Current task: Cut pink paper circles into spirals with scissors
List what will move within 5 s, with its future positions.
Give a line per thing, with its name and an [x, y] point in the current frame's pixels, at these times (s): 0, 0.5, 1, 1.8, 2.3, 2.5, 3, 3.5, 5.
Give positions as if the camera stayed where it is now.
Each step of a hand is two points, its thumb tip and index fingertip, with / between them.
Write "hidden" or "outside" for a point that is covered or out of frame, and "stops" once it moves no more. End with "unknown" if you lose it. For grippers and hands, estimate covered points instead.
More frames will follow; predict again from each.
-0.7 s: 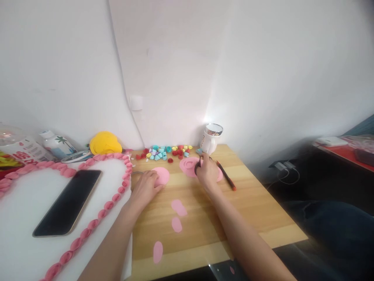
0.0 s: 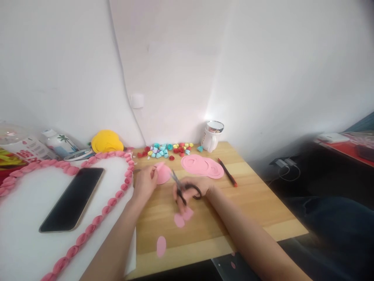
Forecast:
black-handled scissors: [181, 187] [189, 163] [185, 165] [176, 176] stops
pink paper circle: [162, 173] [169, 161] [161, 161] [158, 162] [157, 161] [157, 161] [156, 161] [158, 163] [159, 163]
small pink paper scrap: [187, 213] [199, 227] stops
left hand: [155, 170]/[157, 173] [164, 171]/[167, 171] [162, 167]/[159, 166] [163, 166]/[161, 170] [163, 166]/[164, 173] [163, 166]/[164, 173] [163, 166]/[163, 173] [164, 169]/[162, 169] [166, 171]/[164, 171]
right hand: [183, 194]/[177, 193] [180, 163]/[179, 159] [174, 171]/[174, 164] [164, 182]/[165, 178] [166, 181]/[169, 180] [166, 180]/[169, 181] [165, 181]/[170, 181] [165, 182]/[169, 177] [165, 184]/[170, 178]

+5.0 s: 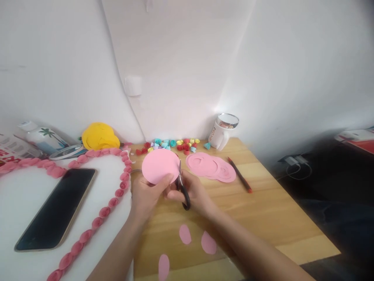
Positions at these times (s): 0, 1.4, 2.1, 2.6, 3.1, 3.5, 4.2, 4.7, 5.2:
left hand: [170, 177]/[166, 175] [170, 176]/[167, 177] [170, 175]/[170, 180] [168, 174]/[162, 188] [167, 172]/[164, 184] [171, 176]/[168, 189] [169, 176]/[163, 189] [168, 174]/[164, 185] [171, 176]/[170, 186]

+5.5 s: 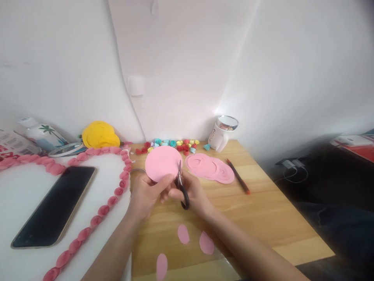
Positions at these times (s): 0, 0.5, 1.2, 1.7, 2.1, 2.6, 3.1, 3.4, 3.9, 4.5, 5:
left hand: [172, 175]/[172, 188] [172, 175]/[172, 184] [168, 175]/[165, 185] [168, 175]/[164, 188] [170, 177]/[167, 188] [171, 177]/[167, 187] [168, 176]/[163, 188] [167, 174]/[163, 185] [170, 177]/[167, 187] [170, 177]/[168, 186] [168, 176]/[162, 190]

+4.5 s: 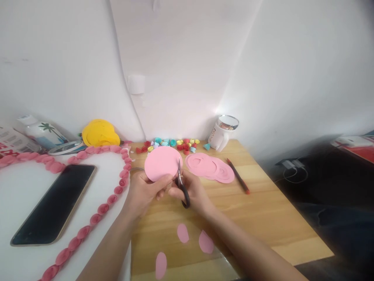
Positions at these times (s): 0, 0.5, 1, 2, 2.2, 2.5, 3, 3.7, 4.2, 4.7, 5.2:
left hand: [170, 176]/[168, 185] [168, 175]/[162, 189] [165, 171]/[163, 179] [169, 175]/[167, 186] [168, 176]/[165, 187] [168, 175]/[162, 188] [166, 173]/[162, 184] [169, 176]/[165, 187] [168, 176]/[163, 188] [167, 175]/[160, 187] [168, 177]/[162, 190]

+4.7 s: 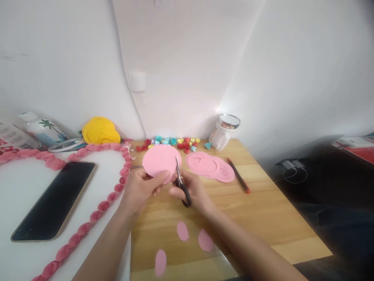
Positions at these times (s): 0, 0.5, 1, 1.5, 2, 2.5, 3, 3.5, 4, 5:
left hand: [168, 173]/[160, 185] [169, 175]/[162, 188] [168, 174]/[163, 185] [167, 173]/[163, 182] [167, 173]/[162, 181] [167, 170]/[163, 178] [169, 174]/[165, 184] [169, 173]/[164, 181] [166, 172]/[161, 181] [169, 175]/[164, 186]
right hand: [168, 192]/[174, 183] [167, 195]/[172, 181] [168, 194]/[173, 181] [168, 193]/[174, 182] [168, 191]/[174, 183] [168, 191]/[173, 184] [167, 193]/[175, 171] [167, 193]/[174, 179] [168, 193]/[174, 181] [166, 197]/[171, 179]

